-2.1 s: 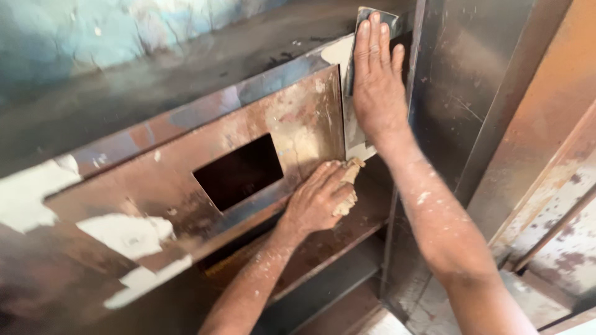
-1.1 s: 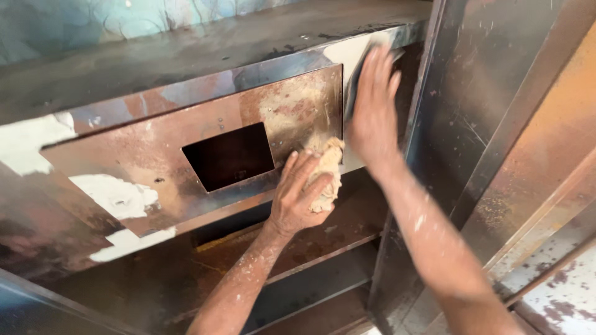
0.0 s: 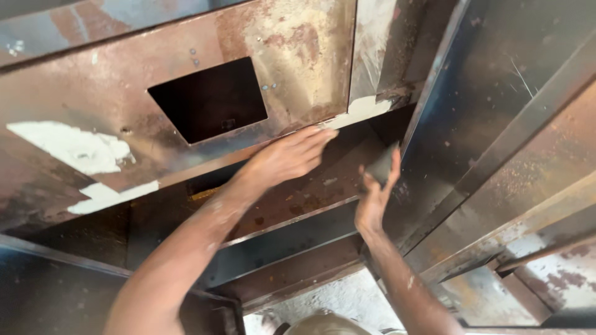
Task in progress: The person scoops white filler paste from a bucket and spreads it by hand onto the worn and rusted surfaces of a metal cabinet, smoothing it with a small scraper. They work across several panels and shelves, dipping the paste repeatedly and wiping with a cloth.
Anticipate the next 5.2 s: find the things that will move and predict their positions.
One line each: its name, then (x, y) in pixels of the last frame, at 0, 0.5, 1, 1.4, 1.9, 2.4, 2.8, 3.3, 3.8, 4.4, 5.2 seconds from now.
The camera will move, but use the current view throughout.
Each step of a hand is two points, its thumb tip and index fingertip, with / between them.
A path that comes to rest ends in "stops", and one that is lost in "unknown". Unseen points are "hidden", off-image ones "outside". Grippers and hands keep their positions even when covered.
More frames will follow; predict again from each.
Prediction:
dark gray sandpaper piece: (381, 167) (345, 136) (384, 115) (362, 121) (393, 106) (357, 127) (332, 141) (355, 127) (387, 70) (352, 111) (325, 142)
crumpled beige cloth rag: (326, 136) (314, 134) (306, 138) (309, 138) (298, 139) (298, 143) stops
left hand: (303, 160)/(310, 146) (306, 156)/(314, 136) (304, 147)/(311, 136) (302, 152)/(308, 140) (291, 151)/(299, 139) (286, 158)/(296, 146) (287, 159)/(295, 149) (289, 160)/(298, 147) (286, 163)/(298, 150) (286, 162)/(300, 148) (285, 166)/(300, 145)
right hand: (367, 178)/(395, 152) (324, 148)/(340, 117) (353, 142)/(383, 107) (363, 138)/(389, 104) (372, 122)/(396, 96) (319, 140)/(326, 114) (354, 138)/(354, 111) (328, 137)/(364, 113) (350, 104)/(390, 80) (326, 137)/(359, 105) (318, 154)/(339, 125)

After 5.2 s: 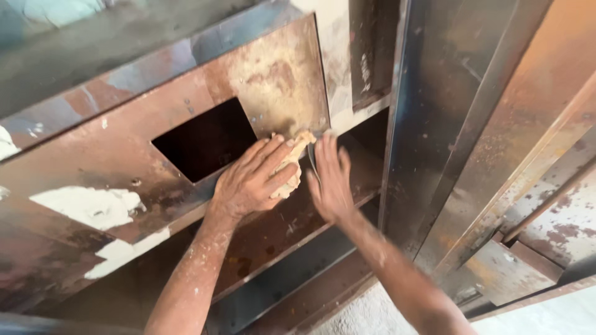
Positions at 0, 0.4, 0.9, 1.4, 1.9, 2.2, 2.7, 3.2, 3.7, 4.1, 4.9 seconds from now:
dark gray sandpaper piece: (315, 156) (347, 130) (342, 141) (342, 137) (351, 129) (365, 119) (366, 114) (325, 147) (347, 141) (367, 121) (351, 110)
right hand: (311, 169)/(324, 138) (332, 145)/(357, 119) (340, 168)/(332, 132) (328, 166)/(323, 137) (345, 161)/(338, 129) (350, 156)/(356, 118) (356, 146)/(364, 111) (331, 169)/(325, 138) (339, 160)/(345, 127) (341, 137)/(370, 118) (326, 127)/(360, 102)

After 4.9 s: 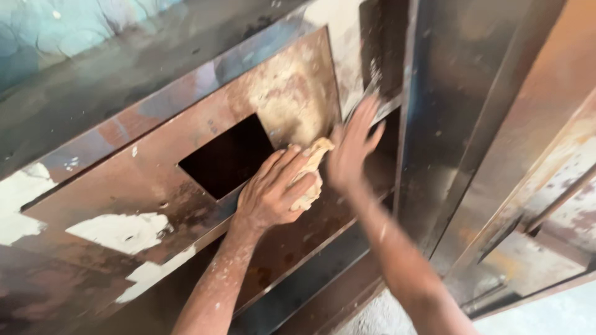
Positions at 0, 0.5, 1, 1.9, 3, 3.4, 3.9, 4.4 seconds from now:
dark gray sandpaper piece: (359, 110) (361, 166) (363, 204) (345, 215) (350, 137) (338, 143) (321, 157) (389, 310)
crumpled beige cloth rag: (311, 173) (310, 146) (349, 105) (340, 238) (312, 216) (303, 250) (301, 271) (352, 306)
left hand: (301, 190)/(310, 173) (315, 170)/(312, 147) (344, 144)/(351, 107) (343, 224)/(337, 213) (318, 233)/(317, 217) (309, 248)/(302, 237) (304, 267)/(298, 253) (353, 299)/(359, 293)
right hand: (335, 129)/(367, 102) (320, 136)/(342, 102) (373, 204)/(364, 197) (348, 215)/(351, 192) (328, 156)/(347, 124) (317, 154)/(339, 122) (330, 171)/(324, 140) (396, 313)/(395, 296)

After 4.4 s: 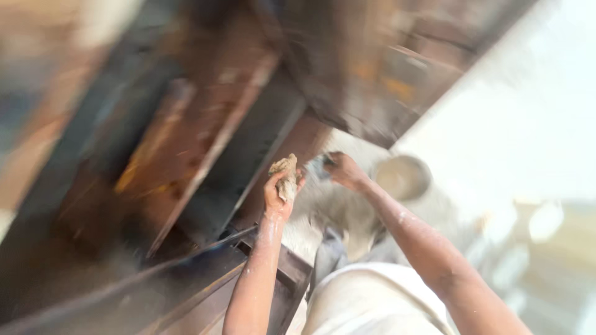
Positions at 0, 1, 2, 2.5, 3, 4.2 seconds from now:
dark gray sandpaper piece: (319, 167) (384, 191) (391, 190) hidden hidden hidden
crumpled beige cloth rag: (285, 177) (375, 196) (382, 196) (394, 201) (403, 188) (416, 189)
left hand: (283, 171)/(289, 162) (381, 195)/(378, 183) (382, 187)/(385, 191) (396, 189)/(395, 196) (408, 180)/(406, 187) (430, 178)/(425, 180)
right hand: (325, 167)/(323, 152) (385, 184)/(387, 187) (388, 193)/(389, 187) (409, 194)/(400, 190) (412, 192)/(409, 190) (434, 190)/(426, 185)

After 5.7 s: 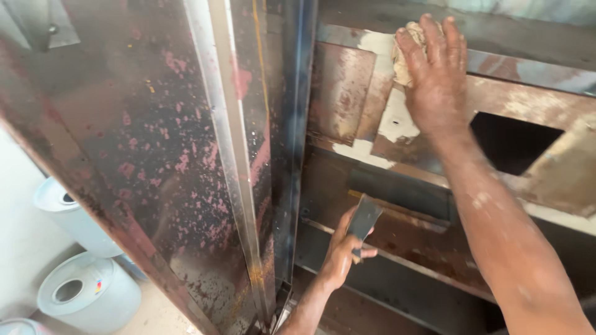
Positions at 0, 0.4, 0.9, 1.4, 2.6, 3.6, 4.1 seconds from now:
dark gray sandpaper piece: (363, 221) (342, 205) (359, 196) (371, 196) (316, 173) (319, 121) (362, 43)
crumpled beige cloth rag: (407, 56) (375, 103) (445, 215) outside (320, 150) (362, 137) (494, 114)
small rusty metal door with rectangular cutout: (468, 130) (468, 130) (486, 157) outside outside hidden hidden
left hand: (355, 241)/(357, 208) (334, 210)/(344, 195) (342, 204)/(348, 190) (365, 205)/(363, 166) (330, 187)/(305, 152) (350, 140)/(321, 114) (406, 56)/(370, 26)
right hand: (423, 77)/(400, 36) (389, 137)/(366, 108) (454, 221)/(456, 195) outside/(566, 322) (326, 176)/(317, 170) (356, 168)/(346, 153) (466, 114)/(503, 95)

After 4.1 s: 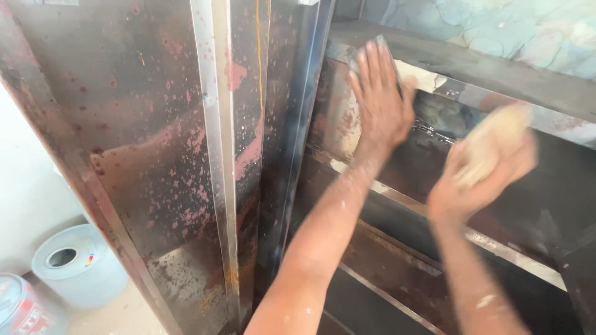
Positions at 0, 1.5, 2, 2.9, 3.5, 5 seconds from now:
dark gray sandpaper piece: (374, 61) (370, 67) (405, 89) (442, 89) (375, 70) (347, 50)
crumpled beige cloth rag: (491, 144) (500, 35) (507, 42) (512, 36) (482, 46) (548, 23)
left hand: (416, 80)/(384, 46) (404, 97)/(385, 64) (417, 123)/(431, 84) (416, 115)/(435, 74) (397, 115)/(407, 69) (402, 103)/(410, 58)
right hand: (462, 140)/(503, 126) (510, 63)/(505, 32) (516, 64)/(517, 34) (520, 57)/(518, 27) (509, 75)/(496, 41) (540, 46)/(553, 14)

